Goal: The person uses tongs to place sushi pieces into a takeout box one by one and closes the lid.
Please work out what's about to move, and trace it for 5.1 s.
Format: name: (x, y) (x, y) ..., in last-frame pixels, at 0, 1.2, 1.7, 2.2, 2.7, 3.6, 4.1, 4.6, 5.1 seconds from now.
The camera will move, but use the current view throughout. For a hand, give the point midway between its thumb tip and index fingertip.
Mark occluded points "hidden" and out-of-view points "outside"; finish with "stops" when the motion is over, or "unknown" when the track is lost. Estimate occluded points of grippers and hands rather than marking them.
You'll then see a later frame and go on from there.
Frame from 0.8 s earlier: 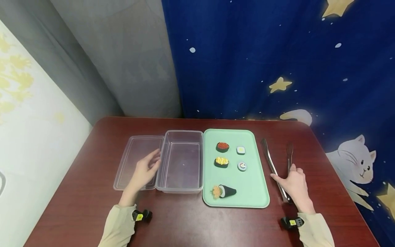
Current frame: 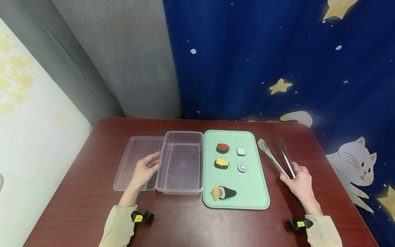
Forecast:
metal tongs: (280, 165) (242, 149) (240, 151) (239, 151) (239, 144) (220, 133) (200, 139) (193, 142) (191, 143)
red roe sushi: (223, 148) (223, 148) (223, 146) (224, 147) (223, 139) (201, 129) (183, 137) (175, 142) (175, 145)
right hand: (284, 170) (250, 155) (247, 155) (246, 155) (247, 148) (227, 137) (208, 141) (199, 143) (195, 142)

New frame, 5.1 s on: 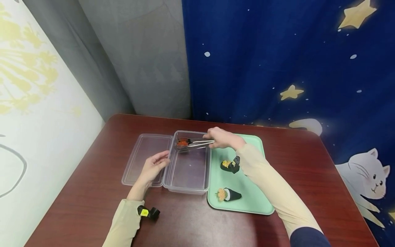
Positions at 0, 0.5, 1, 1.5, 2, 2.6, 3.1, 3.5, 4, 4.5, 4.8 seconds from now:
metal tongs: (199, 143) (199, 145) (199, 144) (200, 142) (211, 137) (233, 140) (249, 149) (259, 161) (259, 174) (257, 176) (256, 176)
right hand: (203, 142) (203, 144) (202, 144) (205, 141) (217, 139) (239, 145) (256, 155) (261, 165) (259, 174) (256, 175) (253, 176)

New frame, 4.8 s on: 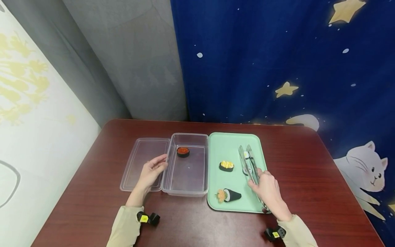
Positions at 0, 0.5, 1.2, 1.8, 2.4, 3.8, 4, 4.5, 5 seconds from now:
metal tongs: (254, 175) (254, 175) (256, 175) (251, 163) (228, 160) (204, 170) (202, 170) (203, 169) (217, 159)
square white and green maki: (246, 155) (246, 155) (246, 153) (236, 138) (212, 136) (196, 151) stops
right hand: (251, 176) (254, 175) (256, 175) (248, 164) (224, 163) (200, 171) (198, 171) (198, 171) (213, 161)

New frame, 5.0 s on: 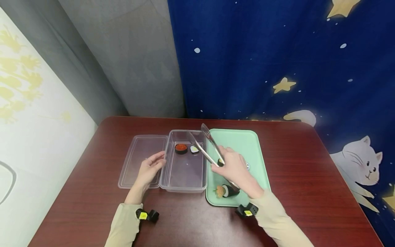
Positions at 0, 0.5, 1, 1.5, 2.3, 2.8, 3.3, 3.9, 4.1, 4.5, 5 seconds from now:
metal tongs: (215, 156) (236, 161) (243, 168) (244, 168) (249, 162) (245, 151) (225, 146) (202, 149) (199, 152) (195, 156) (194, 157)
yellow corn sushi: (222, 162) (222, 162) (222, 162) (224, 161) (229, 153) (224, 143) (204, 141) (180, 148) (178, 152) (176, 157) (176, 159)
right hand: (211, 158) (243, 168) (251, 174) (252, 173) (257, 169) (254, 158) (235, 152) (210, 151) (206, 153) (203, 155) (201, 157)

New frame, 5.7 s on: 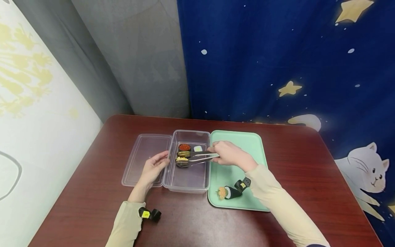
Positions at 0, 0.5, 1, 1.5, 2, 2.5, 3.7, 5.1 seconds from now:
metal tongs: (199, 157) (212, 152) (240, 153) (262, 165) (269, 176) (272, 177) (269, 164) (224, 152)
round swirl sushi roll: (249, 169) (249, 169) (249, 169) (249, 169) (249, 169) (251, 167) (247, 153) (201, 148)
right hand: (207, 156) (220, 153) (249, 158) (270, 174) (278, 184) (280, 185) (277, 174) (233, 155)

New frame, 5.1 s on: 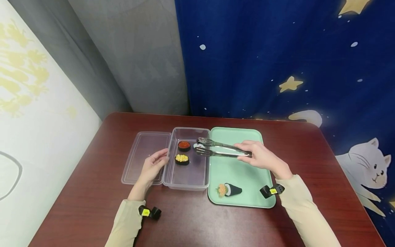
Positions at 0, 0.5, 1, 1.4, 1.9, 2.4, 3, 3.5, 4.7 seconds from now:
metal tongs: (223, 150) (217, 150) (213, 150) (210, 150) (209, 150) (213, 148) (223, 149) (245, 163) (256, 194)
round swirl sushi roll: (200, 145) (196, 153) (195, 157) stops
right hand: (232, 153) (225, 150) (222, 149) (219, 149) (216, 148) (218, 147) (231, 150) (254, 168) (265, 197)

